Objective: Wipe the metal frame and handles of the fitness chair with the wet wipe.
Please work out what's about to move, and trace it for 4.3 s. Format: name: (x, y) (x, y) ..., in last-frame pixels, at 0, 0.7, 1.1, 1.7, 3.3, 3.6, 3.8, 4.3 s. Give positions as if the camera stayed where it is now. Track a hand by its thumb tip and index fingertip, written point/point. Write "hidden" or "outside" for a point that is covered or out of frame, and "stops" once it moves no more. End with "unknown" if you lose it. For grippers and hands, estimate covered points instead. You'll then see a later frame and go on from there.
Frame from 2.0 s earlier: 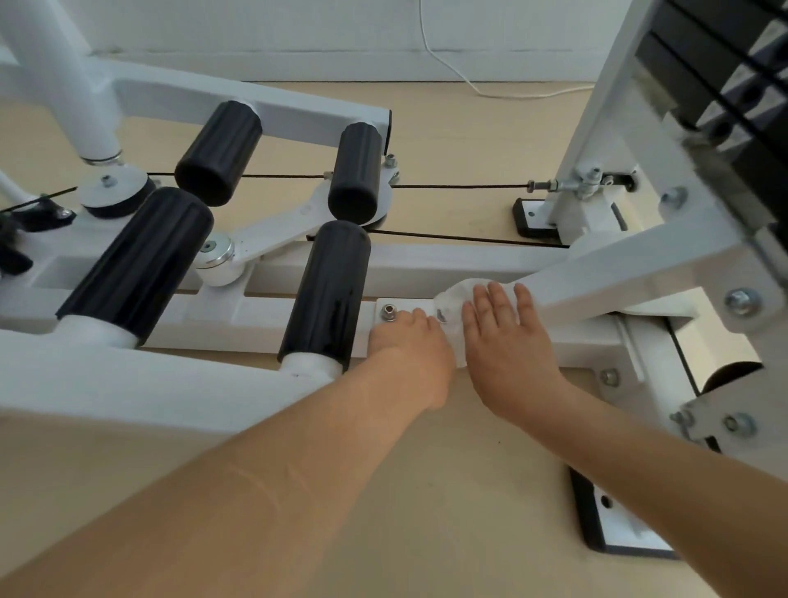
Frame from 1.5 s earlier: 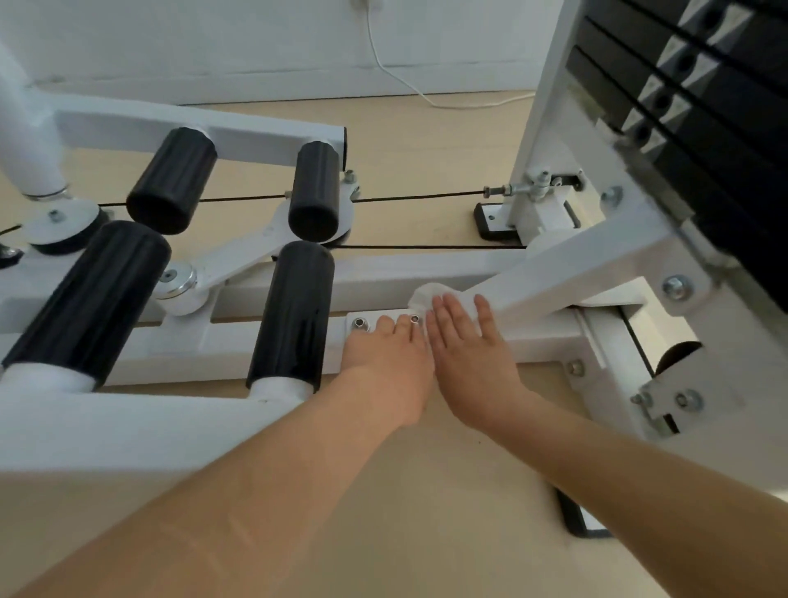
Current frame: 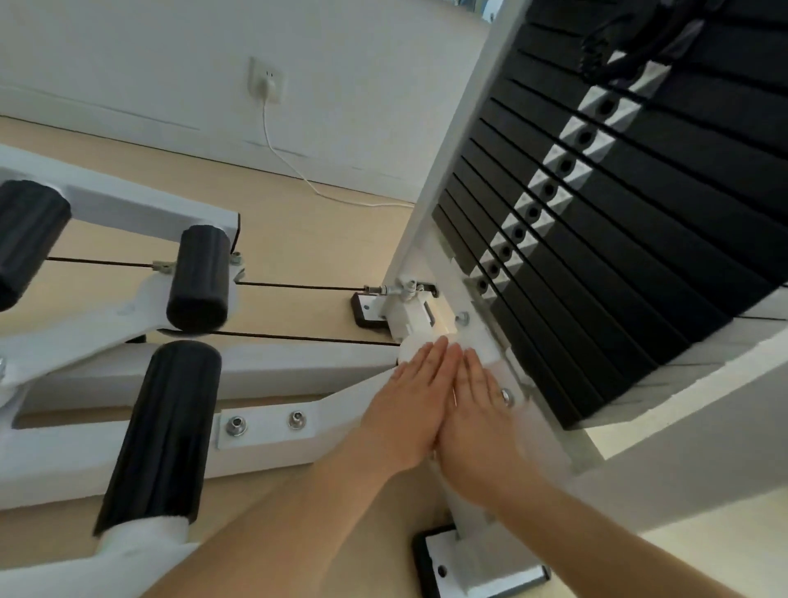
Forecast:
white wet wipe: (419, 346) (380, 368) (294, 414) (287, 398) (383, 426) (303, 460) (328, 453) (350, 453)
left hand: (442, 402)/(456, 342) (352, 406)/(360, 363) (237, 478)/(271, 419) (277, 436)/(294, 411) (365, 439)/(377, 433) (330, 482)/(349, 465) (311, 468)/(330, 455) (340, 476)/(346, 442)
right hand: (443, 453)/(449, 377) (357, 431)/(358, 373) (298, 469)/(315, 407) (269, 477)/(261, 425) unknown

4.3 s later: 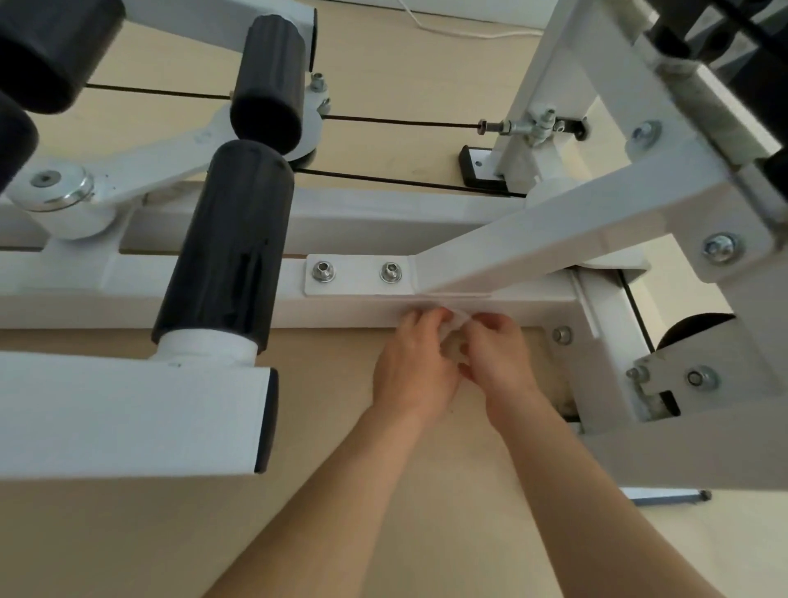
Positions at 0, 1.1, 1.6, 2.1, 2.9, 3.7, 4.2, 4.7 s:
white wet wipe: (453, 321) (540, 293) (568, 306) hidden hidden (577, 422) (562, 424) (571, 440)
left hand: (440, 343)/(448, 308) (495, 362)/(520, 297) (546, 337)/(559, 321) (641, 314)/(646, 310) (621, 401)/(636, 387) (571, 475)/(578, 437) (548, 490)/(578, 423) (554, 496)/(571, 437)
right hand: (453, 323)/(452, 320) (527, 314)/(536, 303) (547, 334)/(554, 306) (559, 401)/(590, 354) (587, 485)/(568, 458) (589, 500)/(578, 492) (578, 539)/(557, 457) (600, 562)/(573, 462)

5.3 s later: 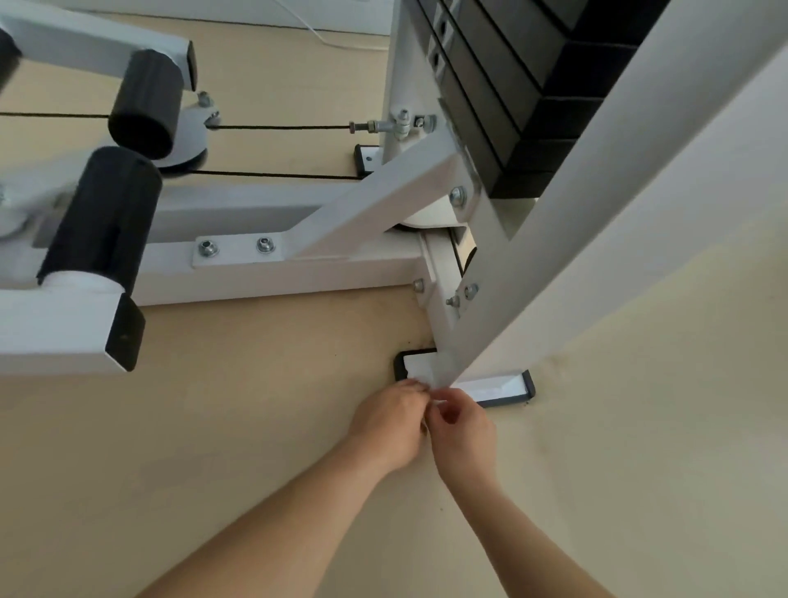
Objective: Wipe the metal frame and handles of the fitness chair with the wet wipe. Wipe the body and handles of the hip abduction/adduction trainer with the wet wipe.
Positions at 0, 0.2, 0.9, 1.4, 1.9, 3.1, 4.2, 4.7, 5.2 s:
white wet wipe: (432, 402) (431, 418) (435, 425) (451, 406) (481, 373) (567, 310) outside outside outside
left hand: (422, 412)/(435, 400) (407, 406)/(405, 417) (432, 393)/(434, 398) (415, 397)/(427, 386) (446, 344)/(456, 339) (545, 305)/(498, 254) (574, 200)/(645, 184) (539, 77)/(612, 94) outside
right hand: (435, 409)/(426, 402) (448, 422)/(443, 419) (473, 422)/(459, 402) (489, 406)/(488, 412) (502, 364)/(484, 353) (569, 332)/(595, 329) (600, 58)/outside outside outside

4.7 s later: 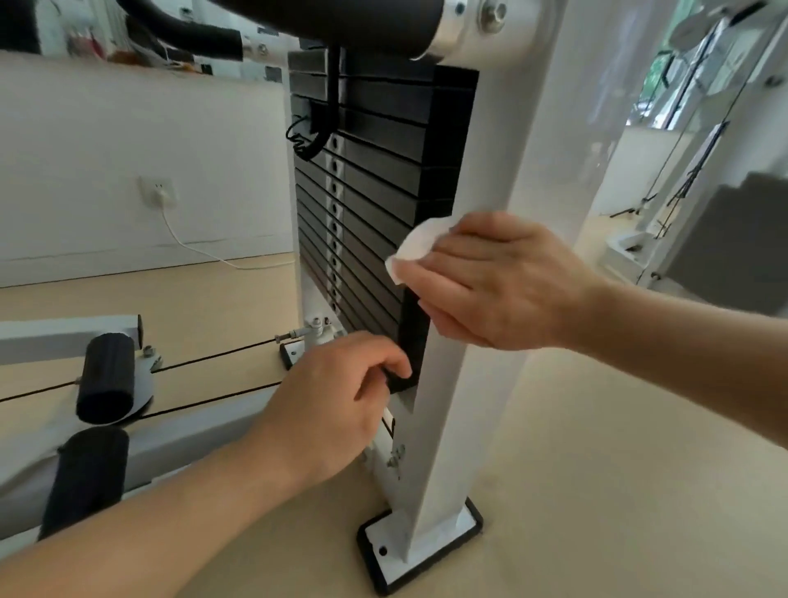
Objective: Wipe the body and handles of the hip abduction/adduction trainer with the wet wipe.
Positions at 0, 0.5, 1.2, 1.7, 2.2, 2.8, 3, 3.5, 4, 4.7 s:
white wet wipe: (421, 243) (431, 307) (414, 315) (524, 184) outside outside (604, 25) (558, 279) (534, 411) (577, 293)
left hand: (386, 368)/(415, 376) (424, 296)/(444, 290) (418, 342)/(424, 330) (484, 216)/(506, 199) outside outside outside (534, 142)/(531, 142) (536, 327)/(513, 317) (498, 320)/(530, 275)
right hand: (424, 307)/(419, 288) (444, 317)/(442, 307) (449, 353)/(423, 327) (468, 227)/(485, 181) (466, 39)/outside (514, 20)/outside (460, 139)/(571, 30) (540, 251)/(570, 257) (504, 445)/(514, 431) (517, 311)/(562, 293)

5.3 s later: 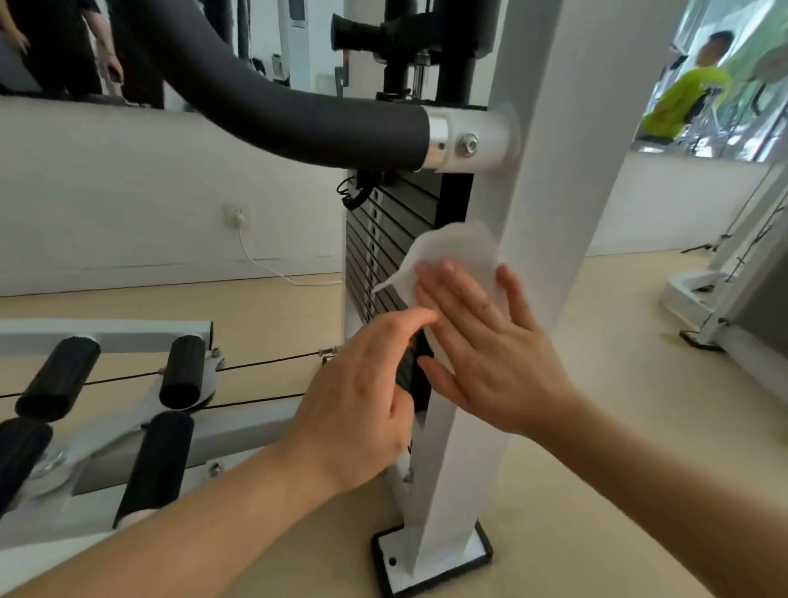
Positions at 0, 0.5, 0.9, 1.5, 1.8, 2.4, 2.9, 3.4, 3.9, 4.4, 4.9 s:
white wet wipe: (446, 256) (436, 326) (490, 408) (513, 457) (490, 490) (502, 394) (537, 316) (581, 304) (490, 327) (481, 366) (494, 355)
left hand: (395, 379)/(438, 313) (412, 408)/(442, 334) (422, 430)/(465, 390) (499, 480)/(504, 448) (506, 464)/(487, 445) (516, 422)/(513, 407) (507, 357)/(518, 348) (512, 329)/(545, 287) (433, 325)/(448, 320) (490, 383)/(446, 334) (505, 368)/(452, 327)
right hand: (429, 343)/(433, 277) (450, 389)/(436, 366) (456, 461)/(437, 442) (456, 493)/(473, 445) (464, 528)/(480, 477) (496, 439)/(485, 398) (555, 361)/(521, 324) (527, 361)/(560, 301) (503, 367)/(474, 334) (514, 395)/(498, 396) (526, 416)/(507, 384)

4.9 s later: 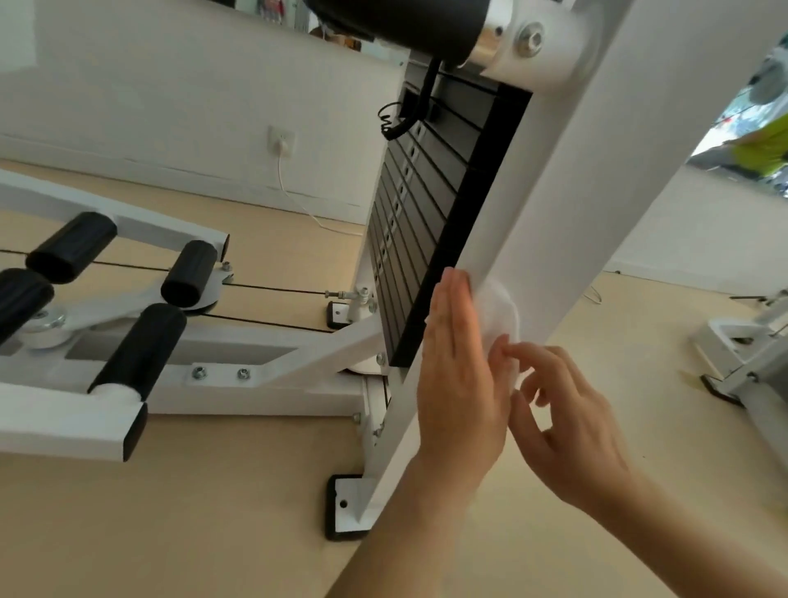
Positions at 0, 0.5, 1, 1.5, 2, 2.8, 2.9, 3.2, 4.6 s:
white wet wipe: (495, 318) (574, 286) (651, 164) outside outside hidden hidden hidden hidden
left hand: (502, 337)/(457, 275) (509, 318)/(547, 269) (534, 175)/(615, 109) (462, 95)/(443, 25) outside unknown
right hand: (510, 393)/(499, 354) (550, 325)/(534, 305) (500, 252)/(596, 154) (503, 94)/outside outside unknown

